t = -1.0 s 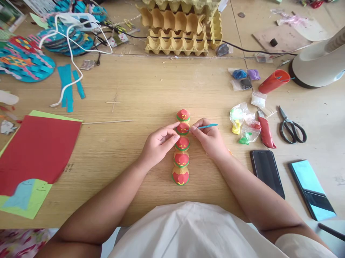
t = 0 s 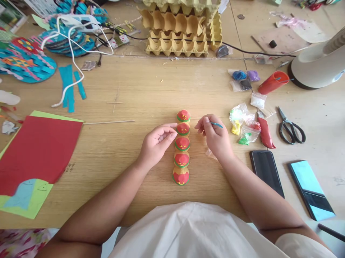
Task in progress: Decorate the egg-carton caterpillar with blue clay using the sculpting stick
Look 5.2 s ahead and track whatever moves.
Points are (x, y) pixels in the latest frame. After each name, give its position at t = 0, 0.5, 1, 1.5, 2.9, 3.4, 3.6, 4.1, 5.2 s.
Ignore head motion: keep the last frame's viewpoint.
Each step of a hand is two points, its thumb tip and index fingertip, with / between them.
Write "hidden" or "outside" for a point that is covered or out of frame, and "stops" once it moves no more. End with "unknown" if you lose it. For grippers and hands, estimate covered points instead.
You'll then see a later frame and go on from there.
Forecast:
egg-carton caterpillar with red and green clay: (182, 145) (182, 145) (183, 147) (182, 153) (180, 158) (181, 155) (179, 153) (180, 155) (175, 154)
blue sculpting stick: (215, 124) (203, 129) (207, 127) (203, 131) (199, 133) (204, 132) stops
left hand: (177, 133)/(176, 134) (179, 136)/(178, 136) (178, 135)/(177, 136) (176, 139)/(176, 138) (177, 140)/(169, 133) (177, 134)/(186, 136) (179, 136)/(185, 137) (177, 133)/(186, 137) (170, 127)/(174, 140)
right hand: (203, 116)/(200, 126) (190, 129)/(195, 132) (191, 125)/(198, 127) (188, 130)/(197, 134) (186, 133)/(193, 135) (188, 131)/(196, 133) (187, 131)/(196, 133) (187, 131)/(197, 134) (190, 132)/(194, 138)

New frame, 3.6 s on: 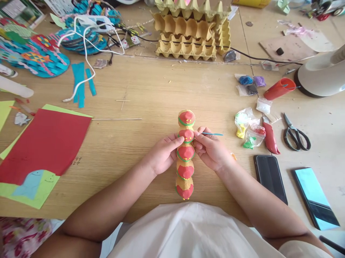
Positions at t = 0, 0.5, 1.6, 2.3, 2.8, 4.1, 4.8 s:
left hand: (186, 136)/(192, 138) (184, 133)/(192, 138) (178, 127)/(180, 139) (181, 129)/(186, 135) stops
right hand: (194, 132)/(202, 134) (195, 132)/(203, 135) (198, 133)/(201, 139) (194, 133)/(198, 138) stops

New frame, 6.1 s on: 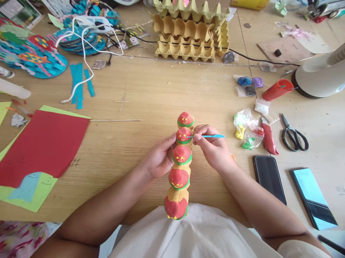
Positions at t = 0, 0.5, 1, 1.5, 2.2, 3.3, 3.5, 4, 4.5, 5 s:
right hand: (194, 135)/(198, 140) (194, 136)/(198, 140) (193, 136)/(197, 141) (194, 135)/(198, 140) (193, 136)/(197, 141) (194, 138)/(197, 142) (191, 140)/(193, 143) stops

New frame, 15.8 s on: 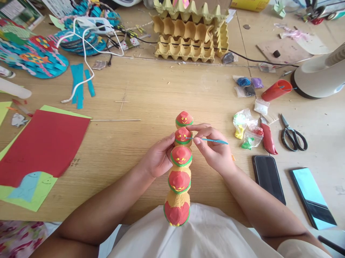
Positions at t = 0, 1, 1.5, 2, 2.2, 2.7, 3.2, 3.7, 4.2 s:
egg-carton caterpillar with red and green clay: (181, 158) (181, 159) (181, 159) (181, 159) (181, 159) (181, 159) (181, 159) (183, 153) (181, 150)
blue sculpting stick: (208, 140) (209, 140) (208, 141) (209, 140) (209, 139) (210, 140) (210, 139) (223, 136) (206, 140)
left hand: (179, 132)/(183, 137) (179, 132)/(183, 137) (179, 132)/(182, 136) (180, 132)/(182, 137) (179, 133)/(183, 137) (179, 132)/(183, 136) (179, 133)/(183, 137) (177, 131)/(180, 135) (178, 132)/(172, 130)
right hand: (194, 138)/(196, 142) (194, 139)/(196, 141) (194, 140)/(196, 142) (195, 139)/(196, 142) (195, 138)/(196, 141) (195, 138)/(197, 142) (195, 138)/(198, 141) (213, 122)/(205, 122) (190, 137)/(197, 136)

